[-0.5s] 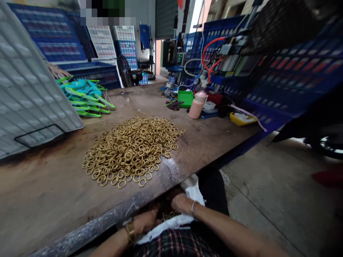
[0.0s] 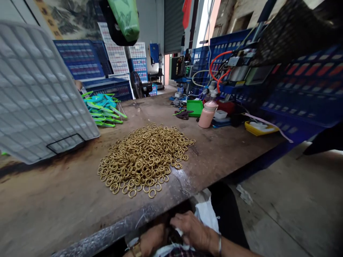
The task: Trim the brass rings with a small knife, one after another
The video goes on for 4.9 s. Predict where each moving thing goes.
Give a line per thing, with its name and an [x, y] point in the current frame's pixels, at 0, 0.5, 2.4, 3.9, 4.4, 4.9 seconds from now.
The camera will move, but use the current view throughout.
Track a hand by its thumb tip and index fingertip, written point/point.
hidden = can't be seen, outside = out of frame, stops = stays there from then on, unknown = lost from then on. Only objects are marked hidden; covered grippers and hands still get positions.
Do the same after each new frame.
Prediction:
small white-handled knife: hidden [170, 177] [169, 180] [159, 196] [160, 199] [167, 184]
open white sack of rings: [180, 236] hidden [167, 227] stops
bunch of brass rings: hidden hidden [158, 187] [154, 196] [155, 199] [156, 196]
right hand: [185, 235]/[174, 229] [170, 177]/[168, 173] [161, 180]/[163, 188] [164, 197]/[157, 196] [164, 199]/[158, 196] [168, 186]/[166, 179]

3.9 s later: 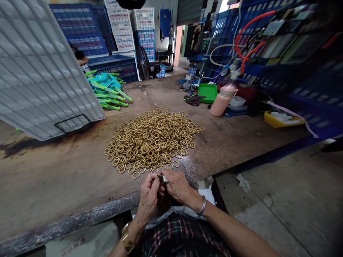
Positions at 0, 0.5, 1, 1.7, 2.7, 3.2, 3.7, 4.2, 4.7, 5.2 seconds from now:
small white-handled knife: [163, 178] [164, 182] [171, 168] [173, 174] [166, 182] [168, 177] [177, 165] [164, 183] [163, 183] [175, 165]
bunch of brass rings: [159, 178] [160, 182] [161, 179] [163, 176] [160, 183] [167, 190] [157, 196] [157, 185] [157, 186] [154, 198]
left hand: [161, 176]/[161, 181] [161, 182]/[161, 187] [159, 180]/[160, 183] [163, 177]/[164, 178] [159, 181]/[161, 186] [164, 188]/[167, 197] [158, 182]/[160, 187] [156, 182]/[157, 187] [157, 185]/[158, 192] [157, 184]/[157, 187]
right hand: [168, 180]/[162, 178] [168, 182]/[163, 178] [172, 170]/[171, 164] [167, 173]/[168, 173] [169, 185]/[164, 184] [171, 180]/[167, 177] [176, 166]/[176, 163] [169, 187]/[162, 185] [169, 184]/[163, 181] [175, 167]/[175, 163]

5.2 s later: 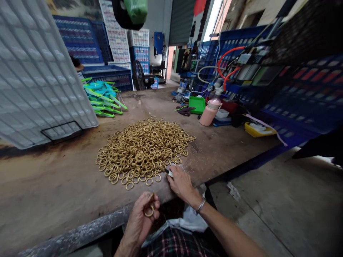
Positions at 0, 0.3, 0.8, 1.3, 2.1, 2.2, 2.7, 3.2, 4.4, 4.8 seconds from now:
small white-handled knife: [169, 173] [169, 173] [161, 186] [163, 184] [164, 189] [160, 192] [159, 192] [160, 176] [160, 185] [159, 190]
bunch of brass rings: [149, 208] [149, 206] [151, 207] [154, 194] [155, 195] [154, 195] [154, 196] [148, 213] [151, 193] [151, 194]
left hand: [152, 194]/[152, 197] [153, 195]/[151, 192] [154, 189]/[154, 191] [156, 193]/[156, 197] [155, 192]/[155, 197] [154, 192]/[155, 197] [155, 196]/[155, 206] [151, 194]/[152, 193] [152, 189]/[153, 196] [152, 190]/[152, 197]
right hand: [169, 175]/[169, 171] [170, 175]/[168, 171] [158, 186]/[154, 187] [157, 185]/[159, 193] [160, 189]/[159, 194] [161, 194]/[158, 196] [164, 194]/[159, 193] [161, 179]/[160, 174] [153, 186]/[156, 192] [158, 191]/[157, 196]

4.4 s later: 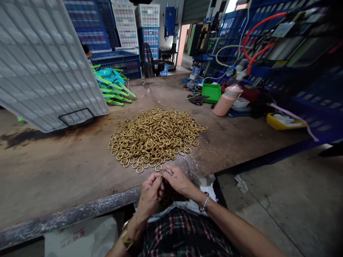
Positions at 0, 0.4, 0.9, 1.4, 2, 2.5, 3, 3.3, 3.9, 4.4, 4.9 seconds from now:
small white-handled knife: [169, 171] [168, 176] [165, 179] [160, 168] [167, 170] [165, 171] [168, 170] [162, 178] [162, 179] [149, 163] [150, 160]
bunch of brass rings: [161, 178] [161, 179] [160, 181] [150, 194] [154, 186] [154, 189] [153, 192] [155, 191] [149, 193] [144, 194] [139, 189]
left hand: [162, 175]/[162, 181] [161, 175]/[161, 182] [162, 177]/[161, 186] [151, 176]/[152, 179] [156, 174]/[155, 175] [160, 178]/[160, 178] [157, 176]/[157, 180] [156, 175]/[156, 180] [157, 177]/[156, 184] [143, 178]/[146, 182] [141, 174]/[143, 178]
right hand: [162, 172]/[165, 178] [167, 177]/[165, 181] [170, 180]/[165, 177] [161, 170]/[162, 166] [162, 170]/[162, 170] [159, 172]/[160, 176] [163, 170]/[161, 175] [164, 179]/[160, 179] [165, 179]/[162, 176] [154, 164]/[148, 158] [154, 161]/[150, 157]

